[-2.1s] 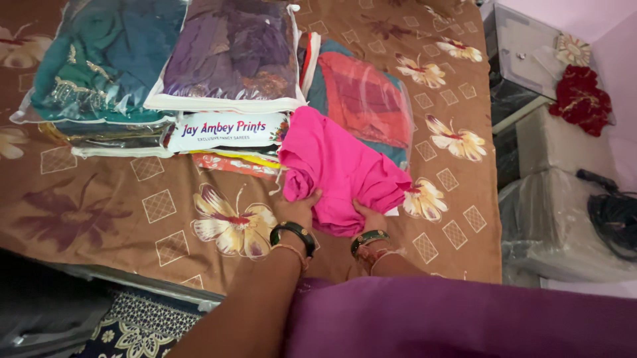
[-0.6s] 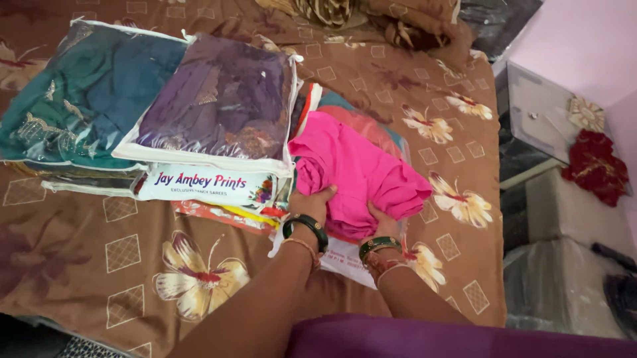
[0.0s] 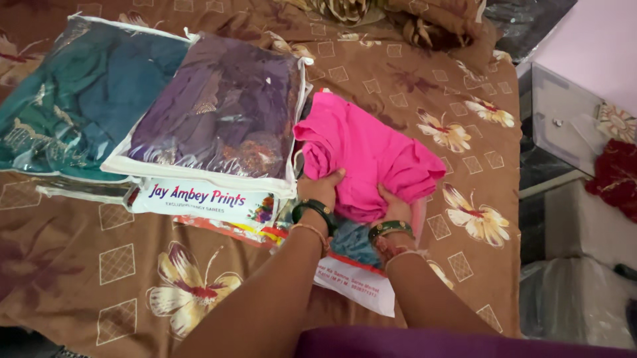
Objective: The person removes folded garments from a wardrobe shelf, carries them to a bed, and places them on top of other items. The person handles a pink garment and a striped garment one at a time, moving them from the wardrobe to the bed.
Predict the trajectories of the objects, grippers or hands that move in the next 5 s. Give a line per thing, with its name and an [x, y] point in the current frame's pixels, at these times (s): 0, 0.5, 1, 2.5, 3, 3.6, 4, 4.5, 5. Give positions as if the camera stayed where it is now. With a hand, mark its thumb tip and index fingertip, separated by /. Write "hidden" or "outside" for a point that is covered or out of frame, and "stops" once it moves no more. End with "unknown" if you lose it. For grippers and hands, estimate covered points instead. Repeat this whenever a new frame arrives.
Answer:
bright pink folded garment: [365, 157] [361, 152] [362, 155] [397, 145] stops
left hand: [344, 168]/[330, 159] [339, 160]/[322, 159] [334, 178]/[318, 173] [293, 319]/[289, 308] outside/[260, 347] outside outside outside outside
right hand: [382, 182]/[381, 181] [380, 174]/[382, 178] [383, 187]/[381, 198] [325, 289]/[320, 280] outside outside outside outside outside

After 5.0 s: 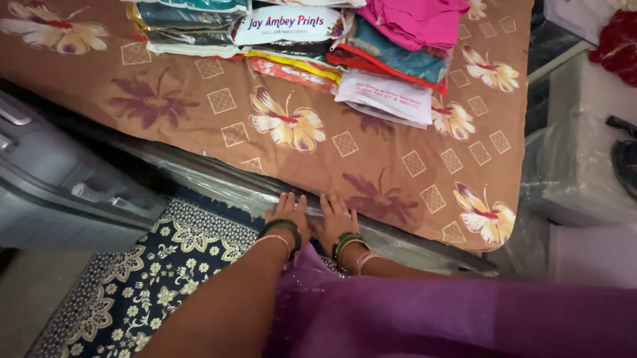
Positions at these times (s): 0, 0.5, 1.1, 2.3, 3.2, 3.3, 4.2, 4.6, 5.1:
left hand: [308, 228]/[301, 195] [318, 239]/[305, 206] [336, 288]/[319, 254] [305, 353]/[289, 317] outside outside outside outside outside
right hand: [310, 223]/[324, 193] [322, 241]/[336, 207] [340, 285]/[346, 250] [311, 352]/[328, 315] outside outside outside outside outside

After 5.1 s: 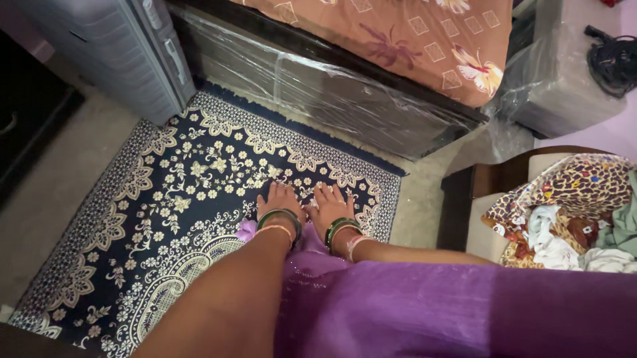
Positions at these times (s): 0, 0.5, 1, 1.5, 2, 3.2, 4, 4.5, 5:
left hand: [302, 209]/[287, 184] [292, 232]/[274, 204] [274, 251]/[259, 216] [266, 276]/[251, 244] [269, 341]/[241, 307] outside outside outside outside
right hand: [308, 207]/[318, 186] [297, 231]/[311, 211] [277, 250]/[293, 228] [272, 275]/[284, 244] [274, 339]/[279, 302] outside outside outside outside

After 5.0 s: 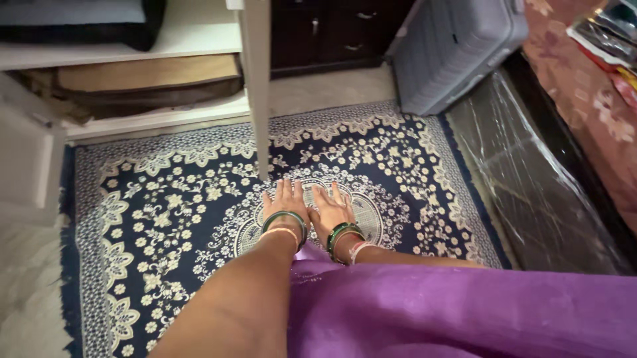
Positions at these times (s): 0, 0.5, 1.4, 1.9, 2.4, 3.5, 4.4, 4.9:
left hand: [307, 209]/[296, 179] [252, 191]/[230, 166] [153, 159]/[128, 134] [105, 127]/[86, 100] [91, 60]/[58, 35] outside outside outside
right hand: [310, 209]/[316, 186] [263, 191]/[263, 171] [166, 155]/[174, 137] [125, 118]/[141, 103] [107, 68]/[118, 55] outside outside outside

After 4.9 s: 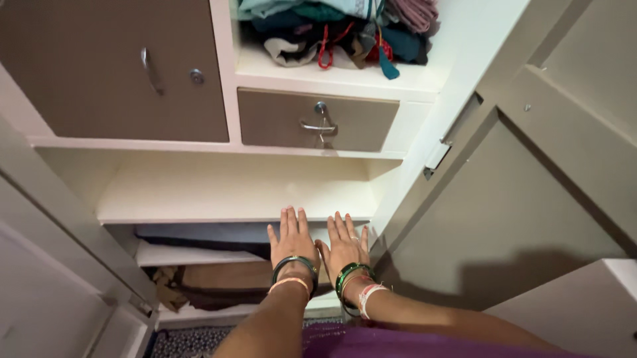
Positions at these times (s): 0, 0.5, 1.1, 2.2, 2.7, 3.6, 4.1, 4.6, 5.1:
left hand: [315, 243]/[299, 209] [312, 232]/[301, 194] [317, 202]/[301, 158] [328, 164]/[311, 113] [329, 128]/[316, 74] [338, 57]/outside [342, 16]/outside outside outside
right hand: [319, 239]/[332, 217] [315, 231]/[329, 209] [323, 201]/[340, 176] [334, 164]/[346, 136] [336, 127]/[347, 92] [344, 56]/[356, 18] [347, 18]/outside outside outside

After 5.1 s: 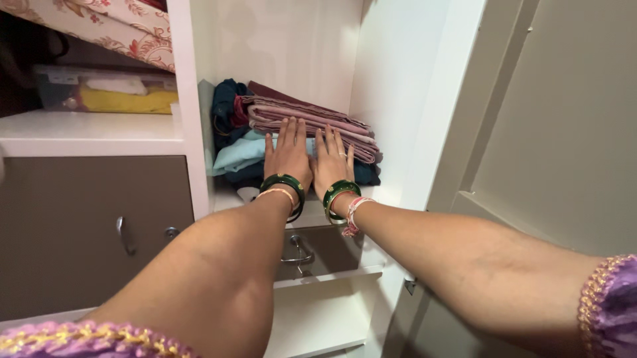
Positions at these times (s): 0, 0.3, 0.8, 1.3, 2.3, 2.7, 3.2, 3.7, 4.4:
mauve striped folded garment: [312, 111] [312, 111] [312, 111] [312, 111] [310, 106] [312, 107] [311, 103] [308, 99] [313, 98]
left hand: [307, 157]/[299, 119] [308, 141]/[301, 104] [305, 121]/[298, 94] [305, 108]/[302, 103] [300, 107]/[296, 102] [300, 106]/[296, 100] [302, 109]/[297, 103] [300, 103]/[296, 102] [309, 97]/[305, 101]
right hand: [311, 157]/[320, 130] [312, 142]/[321, 115] [308, 123]/[313, 101] [308, 107]/[309, 96] [311, 112]/[309, 110] [311, 115]/[309, 108] [311, 115]/[310, 100] [305, 116]/[306, 96] [308, 124]/[310, 107]

